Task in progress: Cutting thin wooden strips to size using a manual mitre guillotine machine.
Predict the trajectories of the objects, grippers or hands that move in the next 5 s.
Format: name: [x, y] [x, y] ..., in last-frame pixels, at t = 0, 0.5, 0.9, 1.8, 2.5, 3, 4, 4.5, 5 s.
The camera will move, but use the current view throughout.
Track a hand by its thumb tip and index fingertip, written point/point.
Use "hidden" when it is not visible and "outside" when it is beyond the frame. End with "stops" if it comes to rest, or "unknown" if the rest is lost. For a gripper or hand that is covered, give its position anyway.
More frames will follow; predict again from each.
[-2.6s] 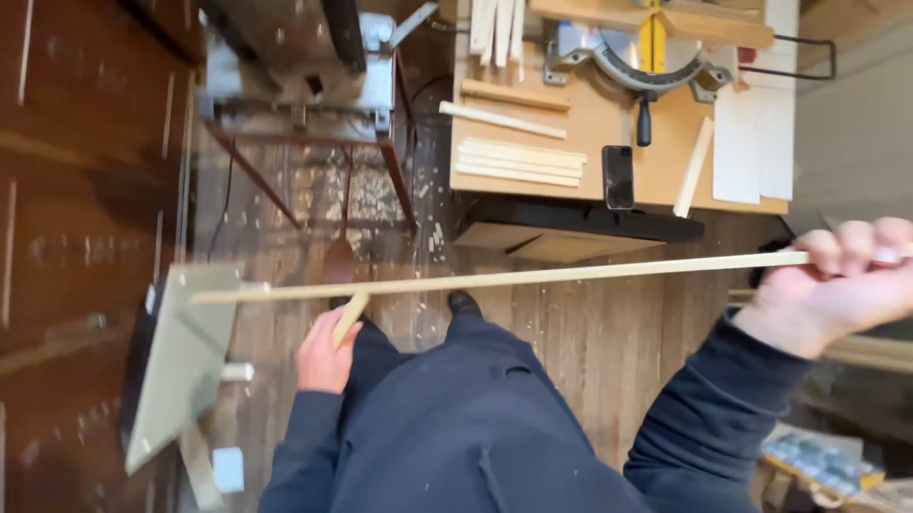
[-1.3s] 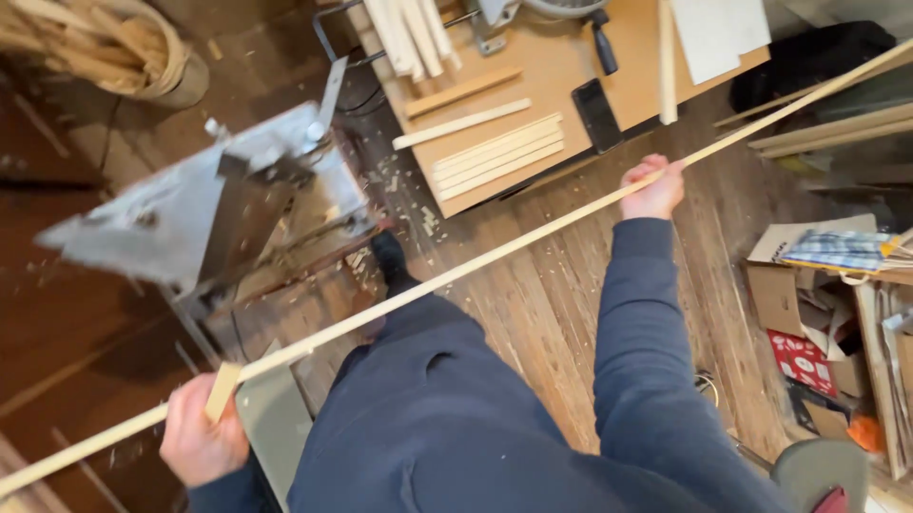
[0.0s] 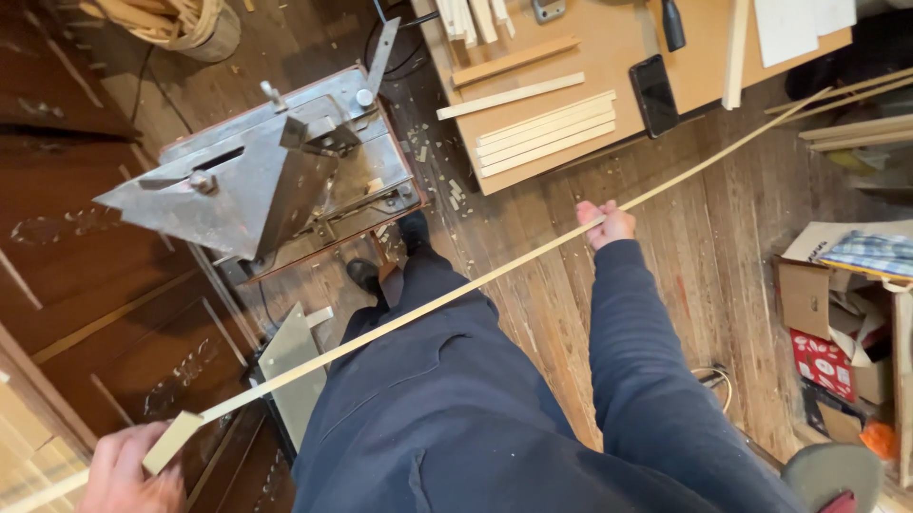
long thin wooden strip: [456, 292] [443, 279] [440, 296] [399, 326] [362, 370] [350, 378] [375, 363] [365, 373] [361, 378]
short yellowish wooden slat: [173, 443] [219, 400] [247, 403] [255, 416] [248, 408] [255, 414] [300, 383] [248, 418] [226, 417]
short pale mitred wooden slat: [511, 95] [511, 95] [530, 97] [558, 131] [424, 279] [273, 338] [256, 389] [216, 399] [203, 404]
left hand: [176, 448]/[166, 425] [223, 407]/[210, 394] [239, 411]/[231, 389] [243, 426]/[230, 407] [233, 424]/[219, 419] [233, 429]/[224, 429] [274, 406]/[268, 405] [208, 439]/[201, 442] [188, 441]/[185, 436]
right hand: [612, 202]/[603, 204] [769, 300]/[681, 264] [521, 137]/[525, 106] [551, 137]/[559, 129] [456, 351]/[425, 347] [327, 359]/[321, 343] [320, 379]/[307, 370] [312, 374]/[318, 364] [309, 386]/[298, 373]

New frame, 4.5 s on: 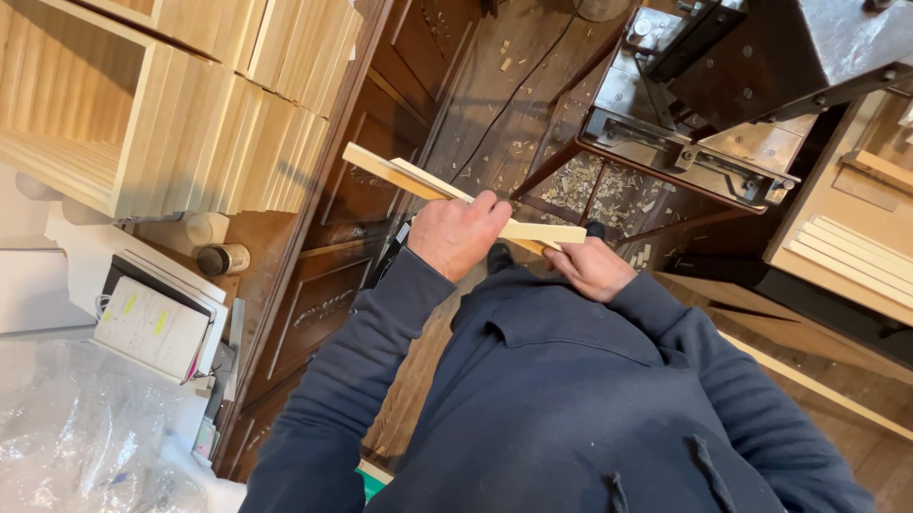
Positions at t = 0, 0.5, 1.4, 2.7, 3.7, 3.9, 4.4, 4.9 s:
long thin wooden strip: [628, 288] [628, 288] [678, 260] [780, 176] [787, 164] [783, 169] [770, 145] [757, 127]
short yellowish wooden slat: [535, 232] [513, 216] [514, 166] [634, 77] [628, 81] [632, 81] [627, 68] [612, 20]
short pale mitred wooden slat: [471, 202] [464, 196] [443, 155] [560, 111] [568, 118] [572, 119] [568, 100] [574, 89]
left hand: [491, 218]/[487, 215] [473, 206]/[473, 201] [457, 149]/[480, 143] [566, 93]/[591, 77] [569, 102]/[589, 95] [572, 103]/[591, 97] [572, 96]/[588, 89] [580, 43]/[616, 74]
right hand: [551, 253]/[549, 252] [550, 258]/[545, 243] [682, 274]/[681, 272] [795, 212]/[823, 219] [829, 197]/[839, 187] [692, 191]/[704, 153] [649, 144]/[660, 101] [650, 134]/[663, 94]

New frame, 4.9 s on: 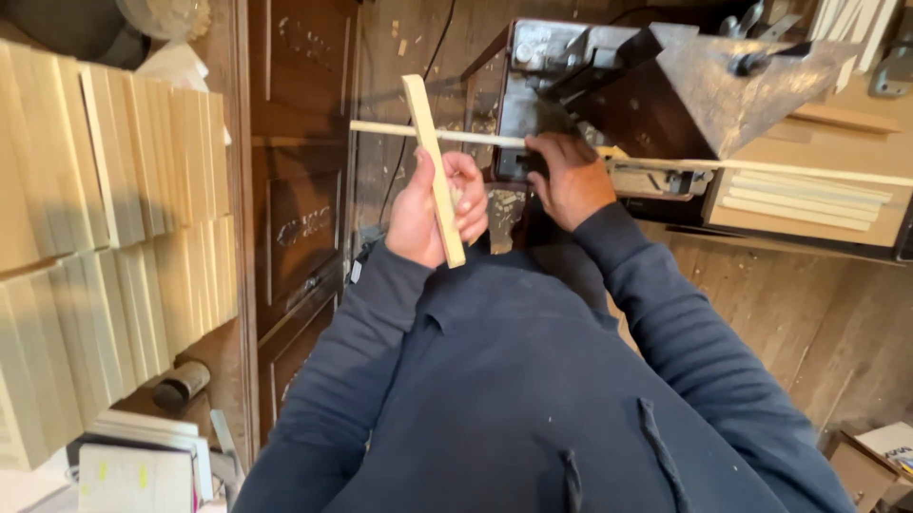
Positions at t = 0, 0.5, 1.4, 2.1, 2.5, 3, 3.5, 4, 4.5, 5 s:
long thin wooden strip: [628, 154] [631, 159] [712, 157] [723, 158] [730, 169] [748, 191] [708, 171] [618, 171] [619, 170] [628, 174]
short yellowish wooden slat: [434, 171] [444, 178] [541, 129] [660, 251] [844, 277] [824, 168] stops
short pale mitred wooden slat: [454, 137] [461, 139] [458, 140] [478, 146] [463, 161] [426, 168] [466, 153] [458, 154] [451, 155] [496, 240]
left hand: [425, 151]/[470, 174] [433, 163]/[470, 191] [518, 165]/[512, 133] [541, 157]/[532, 137] [523, 157]/[520, 154] [493, 173]/[494, 153] [519, 161]/[512, 158] [525, 166]/[522, 152] [525, 165]/[521, 156] [496, 232]/[500, 203]
right hand: [534, 179]/[532, 142] [532, 182]/[530, 144] [533, 161]/[524, 129] [657, 271]/[670, 270] [799, 277]/[787, 285] [748, 194]/[733, 197] [650, 259]/[639, 254] [544, 206]/[548, 156] [547, 183]/[543, 163] [547, 185]/[542, 162]

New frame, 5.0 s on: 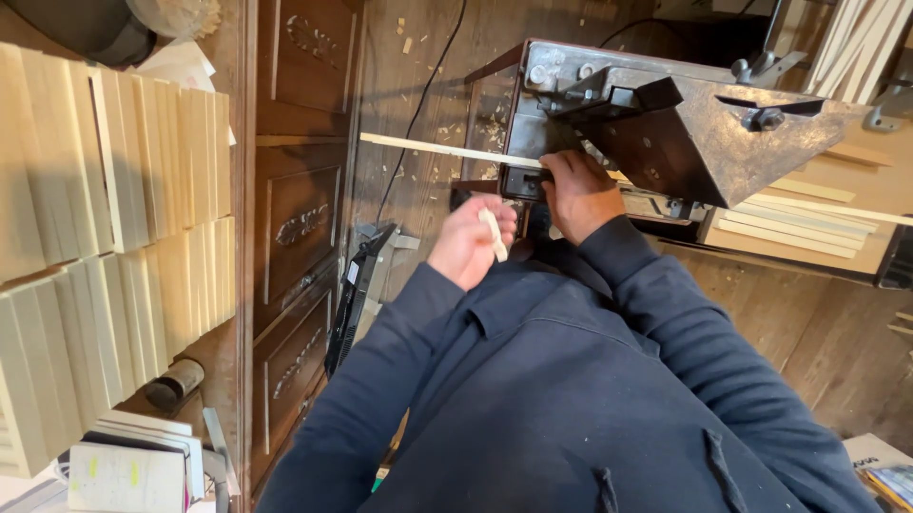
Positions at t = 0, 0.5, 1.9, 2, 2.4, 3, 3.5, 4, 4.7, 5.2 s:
long thin wooden strip: [628, 178] [640, 180] [658, 176] [665, 177] [666, 179] [648, 177] [588, 166] [582, 163] [606, 175] [579, 171]
short pale mitred wooden slat: [494, 235] [511, 177] hidden hidden hidden hidden hidden hidden [548, 202] [544, 197]
left hand: [493, 227]/[500, 199] [517, 163]/[523, 149] [527, 148]/[528, 147] [529, 155]/[533, 153] [520, 157]/[532, 156] [528, 155]/[524, 159] [536, 157]/[534, 161] [544, 155]/[545, 154] [524, 158]/[539, 157] [529, 161]/[531, 166]
right hand: [547, 184]/[544, 160] [550, 185]/[547, 161] [541, 204]/[551, 154] [541, 211]/[552, 155] [537, 214]/[551, 160] [508, 206]/[493, 202] [509, 177]/[484, 172] [509, 184]/[494, 183] [542, 211]/[554, 206] [538, 206]/[553, 204]

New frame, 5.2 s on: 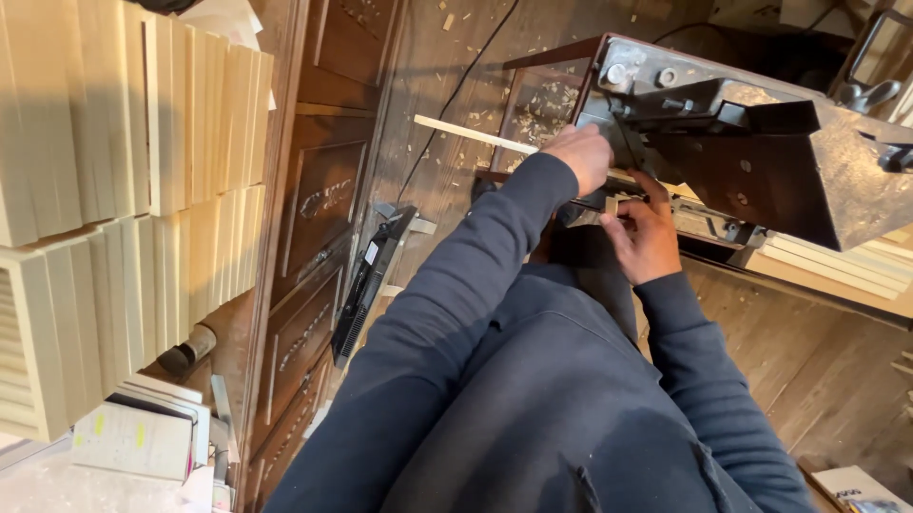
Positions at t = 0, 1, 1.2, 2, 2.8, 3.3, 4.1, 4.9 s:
long thin wooden strip: [649, 185] [679, 193] [693, 196] [684, 197] [682, 197] [698, 203] [705, 212] [717, 216]
short pale mitred wooden slat: [611, 208] [657, 252] [692, 256] [603, 205] [601, 219] [830, 297] [816, 252] [807, 248]
left hand: [595, 169]/[595, 174] [586, 168]/[602, 168] [577, 167]/[596, 169] [564, 171]/[584, 172] [560, 172]/[583, 168] [573, 174]/[587, 169] [581, 180]/[594, 174] [580, 178]/[573, 168]
right hand: [605, 217]/[618, 216] [647, 256]/[658, 258] [678, 261]/[682, 266] [601, 212]/[618, 202] [603, 231]/[612, 224] [805, 273]/[791, 288] [821, 233]/[787, 226] [808, 230]/[776, 226]

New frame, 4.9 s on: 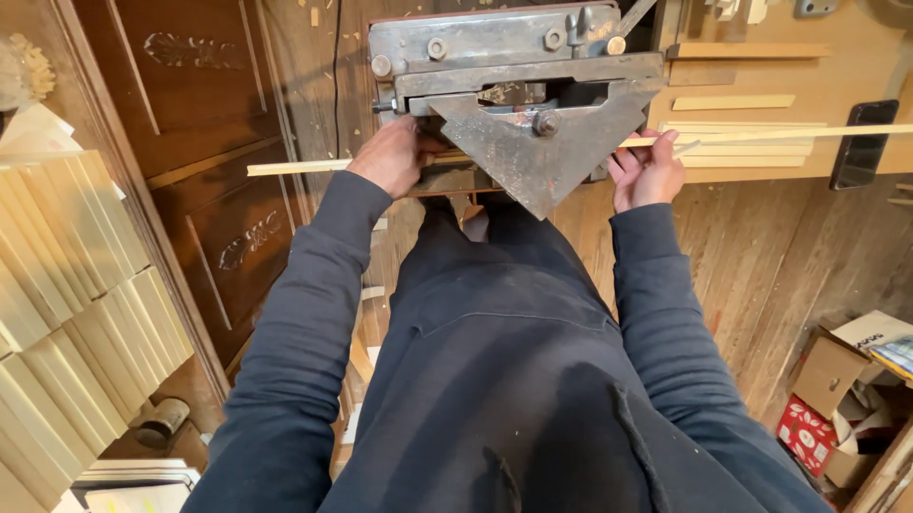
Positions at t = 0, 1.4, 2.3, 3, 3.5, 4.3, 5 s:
long thin wooden strip: [578, 148] [558, 140] [548, 151] [582, 150] [567, 156] stops
short pale mitred wooden slat: [680, 150] [606, 136] [603, 143] [658, 146] stops
left hand: [427, 156]/[419, 147] [437, 145]/[455, 132] [401, 165]/[413, 152] [403, 161]/[418, 152] [422, 166]/[429, 153] [430, 165]/[435, 157] [430, 158]/[428, 142]
right hand: [676, 131]/[646, 135] [595, 123]/[569, 128] [596, 133]/[569, 139] [645, 133]/[617, 140] [648, 132]/[625, 133] [645, 135]/[623, 132] [643, 135]/[619, 139]

